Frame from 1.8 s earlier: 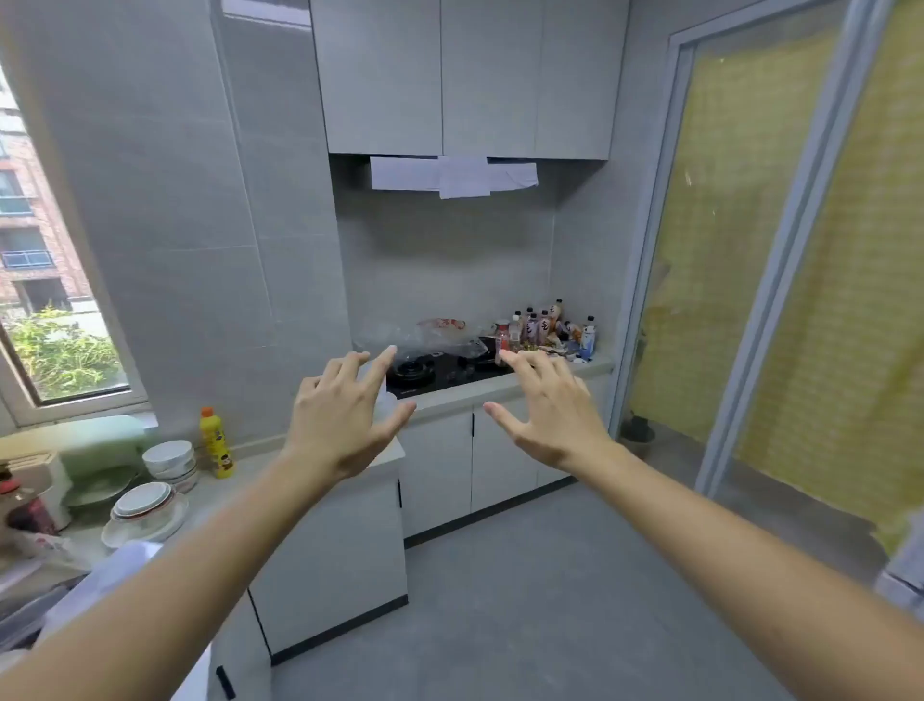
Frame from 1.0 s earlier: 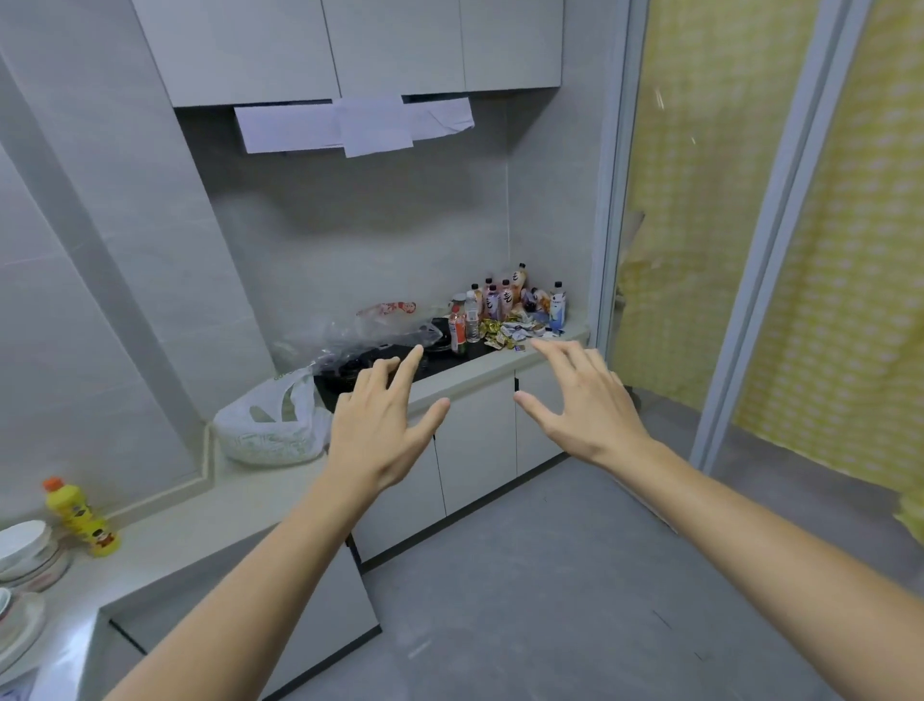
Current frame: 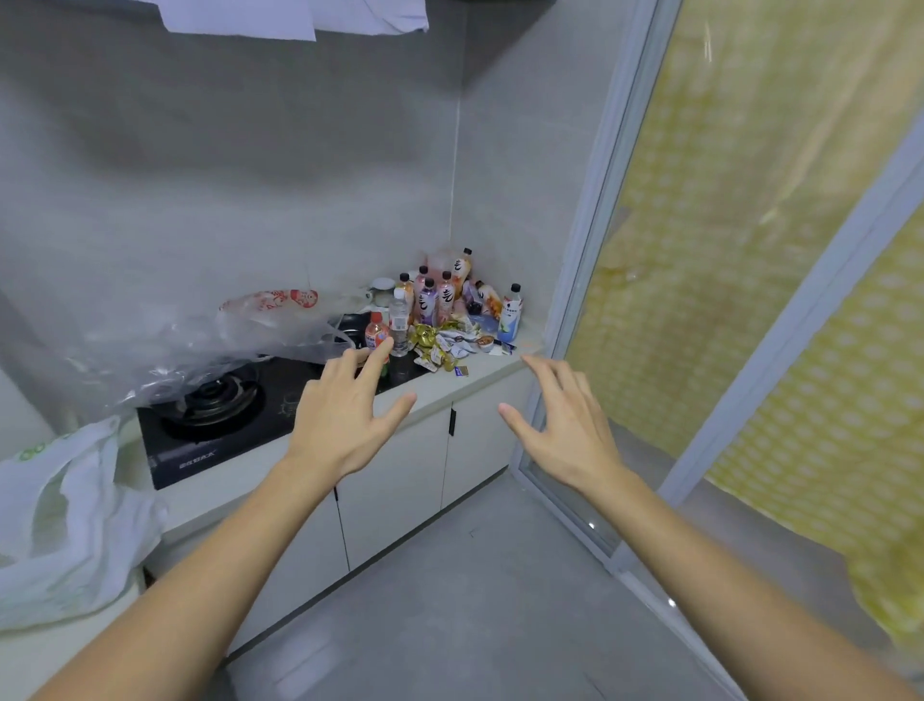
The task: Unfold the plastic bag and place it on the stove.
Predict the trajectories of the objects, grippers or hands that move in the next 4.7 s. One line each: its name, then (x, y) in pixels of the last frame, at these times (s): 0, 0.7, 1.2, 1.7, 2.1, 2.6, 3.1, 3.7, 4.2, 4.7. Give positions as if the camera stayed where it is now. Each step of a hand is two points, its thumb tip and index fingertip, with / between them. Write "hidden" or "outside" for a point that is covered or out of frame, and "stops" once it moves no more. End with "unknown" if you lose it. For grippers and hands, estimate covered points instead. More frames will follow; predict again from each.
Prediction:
clear plastic bag with red print: (282, 324) (282, 324) (282, 324) (282, 324) (282, 324) (290, 330) (284, 325) (301, 306) (291, 320) (288, 335)
left hand: (409, 390)/(385, 338) (406, 294)/(384, 272) (396, 292)/(374, 279) (369, 293)/(351, 281) (339, 302)/(322, 293) (348, 341)/(341, 334) (333, 337)/(327, 327) (289, 267)/(281, 268) (260, 307)/(256, 297) (246, 337)/(264, 337)
right hand: (504, 402)/(524, 354) (461, 309)/(470, 287) (435, 296)/(438, 278) (397, 288)/(398, 273) (363, 280)/(360, 270) (362, 301)/(356, 296) (351, 284)/(349, 283) (336, 253)/(330, 248) (337, 272)/(326, 270) (335, 288)/(334, 283)

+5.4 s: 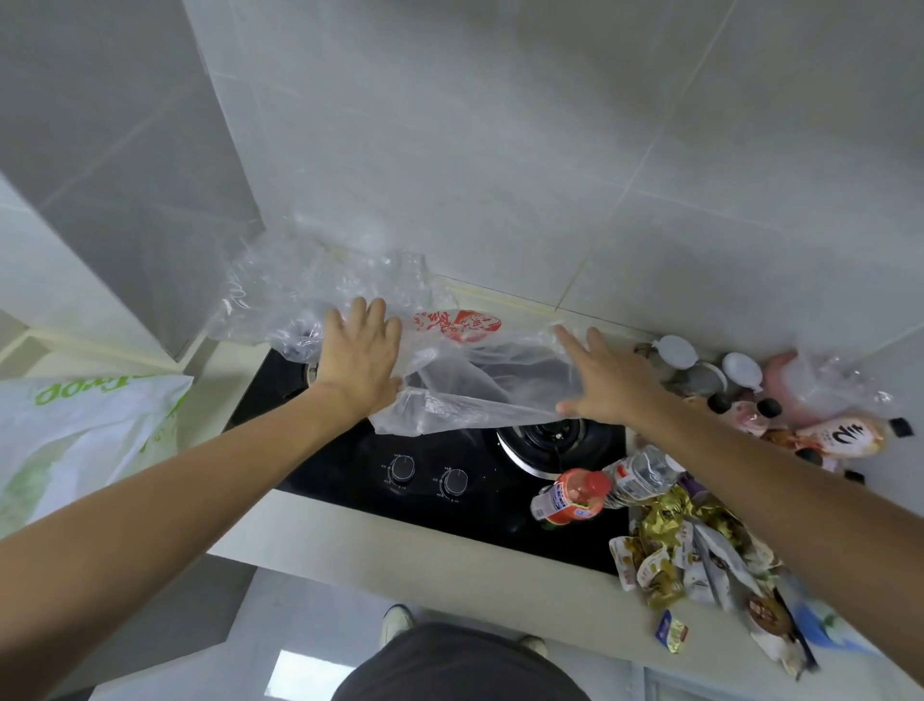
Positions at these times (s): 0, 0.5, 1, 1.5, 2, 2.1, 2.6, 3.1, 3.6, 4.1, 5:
clear plastic bag with red print: (469, 376) (465, 375) (462, 360) (464, 353) (457, 349) (459, 353) (439, 371) (361, 464) (286, 468) (285, 444) (295, 456)
left hand: (405, 375)/(375, 332) (411, 404)/(412, 401) (405, 403)/(370, 372) (417, 382)/(384, 373) (399, 365)/(363, 360) (390, 377)/(365, 359) (375, 404)/(329, 398) (275, 517)/(225, 485) (190, 510)/(144, 499) (191, 453)/(202, 418) (228, 491)/(253, 423)
right hand: (557, 407)/(557, 323) (541, 395)/(518, 366) (538, 390)/(545, 325) (556, 342)/(544, 304) (538, 379)/(531, 342) (524, 398)/(517, 332) (508, 438)/(496, 326) (462, 545)/(432, 400) (353, 500)/(358, 415) (353, 456)/(366, 414) (340, 484)/(341, 463)

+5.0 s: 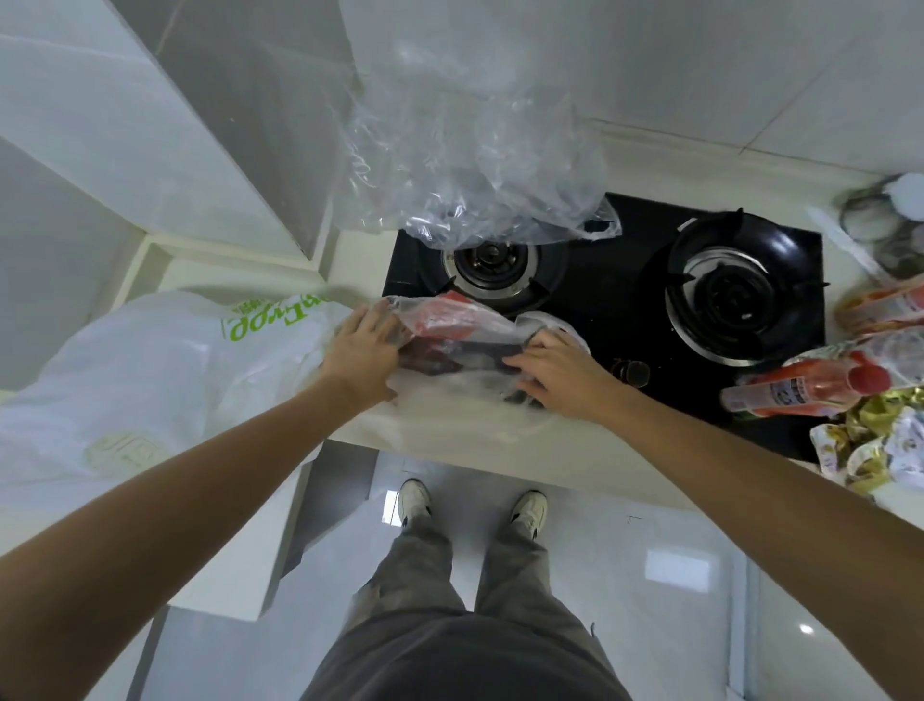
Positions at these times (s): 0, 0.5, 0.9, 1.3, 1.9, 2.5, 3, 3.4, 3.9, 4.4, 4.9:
clear plastic bag with red print: (459, 356) (458, 364) (459, 362) (461, 363) (456, 372) (456, 368) (450, 380) (451, 372) (446, 371) (450, 364) (449, 362)
left hand: (402, 395)/(408, 323) (385, 407)/(379, 318) (395, 392)/(386, 334) (381, 386)/(398, 379) (362, 401)/(379, 355) (391, 401)/(380, 388) (376, 419)/(375, 370) (382, 379)/(380, 362) (378, 403)/(370, 339) (374, 399)/(361, 339) (373, 401)/(356, 346)
right hand: (515, 384)/(507, 361) (524, 402)/(541, 380) (522, 413)/(523, 351) (523, 397)/(532, 395) (517, 426)/(523, 335) (513, 418)/(485, 419) (510, 456)/(495, 373) (520, 382)/(513, 375) (503, 428)/(509, 349) (513, 404)/(535, 371) (531, 402)/(531, 348)

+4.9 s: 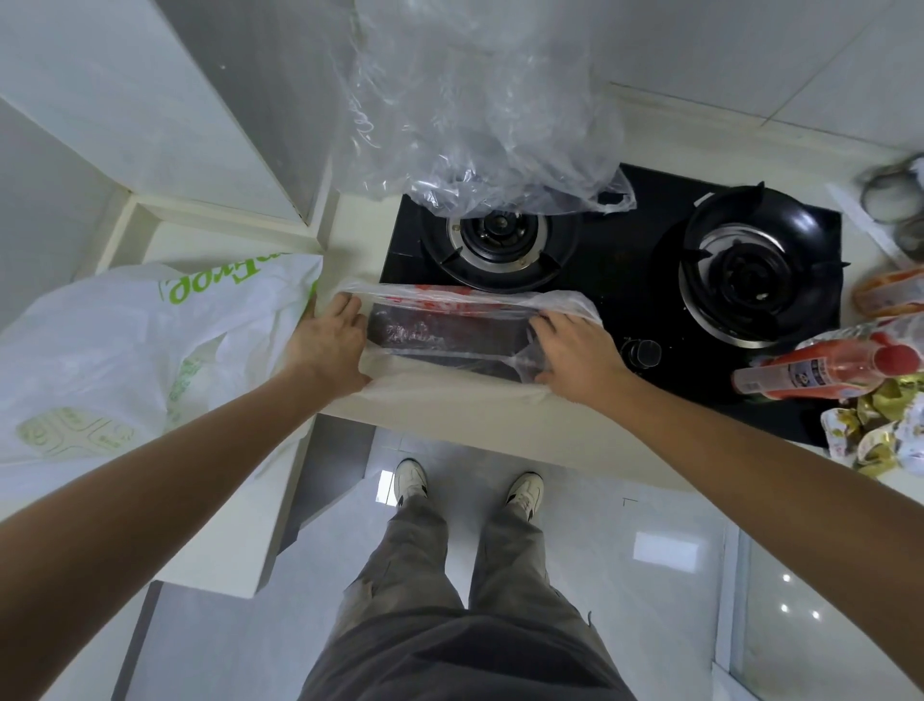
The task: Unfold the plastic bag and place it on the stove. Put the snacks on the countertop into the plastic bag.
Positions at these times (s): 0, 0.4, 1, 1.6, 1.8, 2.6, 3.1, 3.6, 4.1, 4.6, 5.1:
small blue and white square snack pack: (879, 499) (879, 499) (879, 499) (879, 499) (879, 499) (879, 499) (879, 499) (879, 499) (888, 499) outside (879, 507)
yellow snack packet: (876, 452) (876, 452) (876, 452) (876, 452) (876, 452) (876, 452) (876, 452) (876, 452) (892, 472) outside outside
left hand: (374, 376)/(356, 319) (391, 376)/(371, 328) (376, 381)/(373, 318) (373, 386)/(370, 296) (379, 384)/(381, 308) (667, 444)/(679, 369) (893, 572)/(891, 507) (896, 496)/outside (858, 468)/(885, 453) outside (867, 575)/(844, 542)
right hand: (538, 381)/(539, 324) (544, 388)/(526, 329) (511, 390)/(518, 338) (513, 414)/(527, 321) (512, 404)/(520, 328) (717, 450)/(743, 407) outside (899, 536)/outside (889, 512)/(901, 493) outside (896, 523)/(899, 524)

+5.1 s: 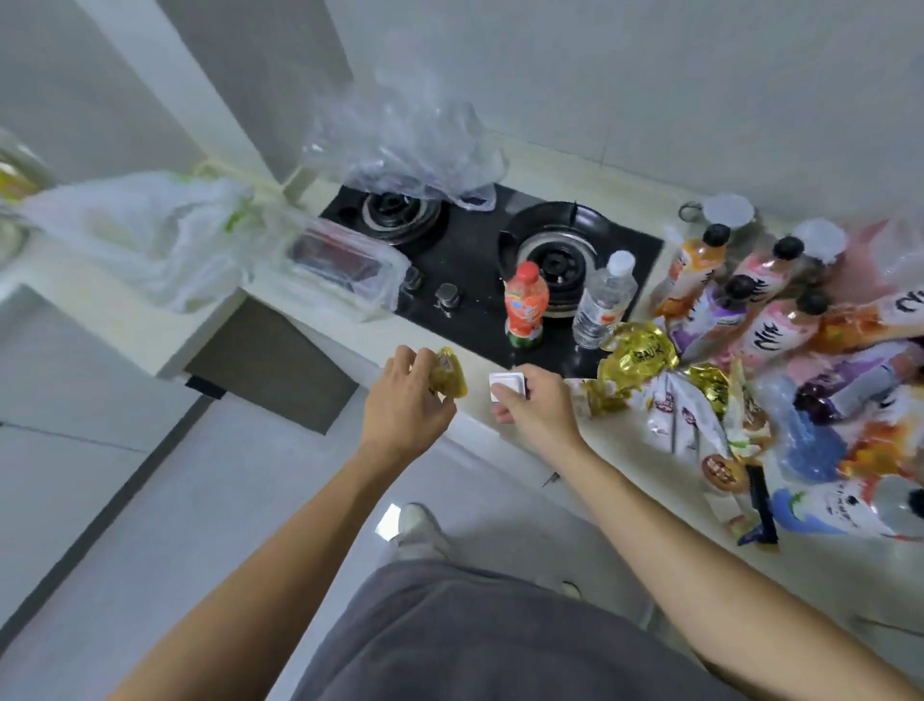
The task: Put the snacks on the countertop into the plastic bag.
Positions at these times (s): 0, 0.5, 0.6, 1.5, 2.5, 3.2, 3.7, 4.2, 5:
small blue and white square snack pack: (507, 386) (355, 292) (346, 282) (348, 270) stops
yellow snack packet: (446, 373) (293, 291) (290, 271) hidden (322, 264) stops
long white snack packet: (699, 411) (699, 411) (699, 411) (699, 411) (699, 411) (707, 426) (693, 422) (567, 378) (308, 257)
round brown snack cup: (725, 473) (725, 473) (725, 473) (725, 473) (725, 473) (710, 468) (723, 473) (614, 411) (350, 273)
left hand: (446, 400)/(433, 369) (290, 304)/(279, 289) (283, 283)/(273, 270) (316, 255)/(317, 239) (586, 420)/(593, 390) (687, 418)/(707, 397) (674, 423)/(689, 396) (558, 389)/(551, 366) (290, 262)/(286, 250)
right hand: (500, 388)/(502, 389) (345, 290)/(346, 286) (336, 280)/(337, 274) (345, 254)/(358, 246) (648, 470)/(676, 449) (698, 474)/(733, 458) (707, 471)/(752, 460) (594, 415)/(625, 397) (325, 278)/(341, 256)

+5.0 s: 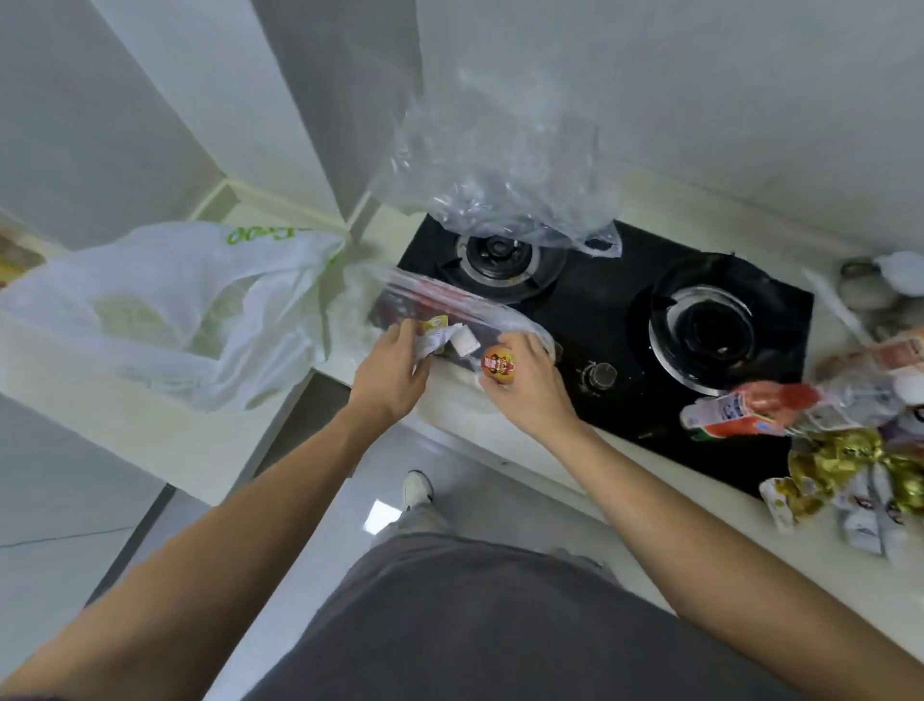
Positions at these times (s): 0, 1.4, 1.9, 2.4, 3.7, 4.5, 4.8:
long white snack packet: (436, 340) (417, 322) stops
round brown snack cup: (500, 363) (488, 338) (488, 338) (488, 338) (488, 338) hidden hidden
small beige snack packet: outside outside outside outside (729, 566) (409, 388) (393, 340)
small blue and yellow snack packet: outside outside outside outside (815, 570) (468, 382) (450, 357)
left hand: (426, 356)/(417, 339) (567, 402)/(572, 369) (882, 631)/(884, 585) outside (737, 582)/(725, 567) (414, 403)/(397, 391) (394, 346)/(381, 330)
right hand: (482, 379)/(497, 347) (609, 444)/(634, 417) outside outside (826, 593)/(839, 571) (468, 402)/(477, 375) (449, 374)/(455, 350)

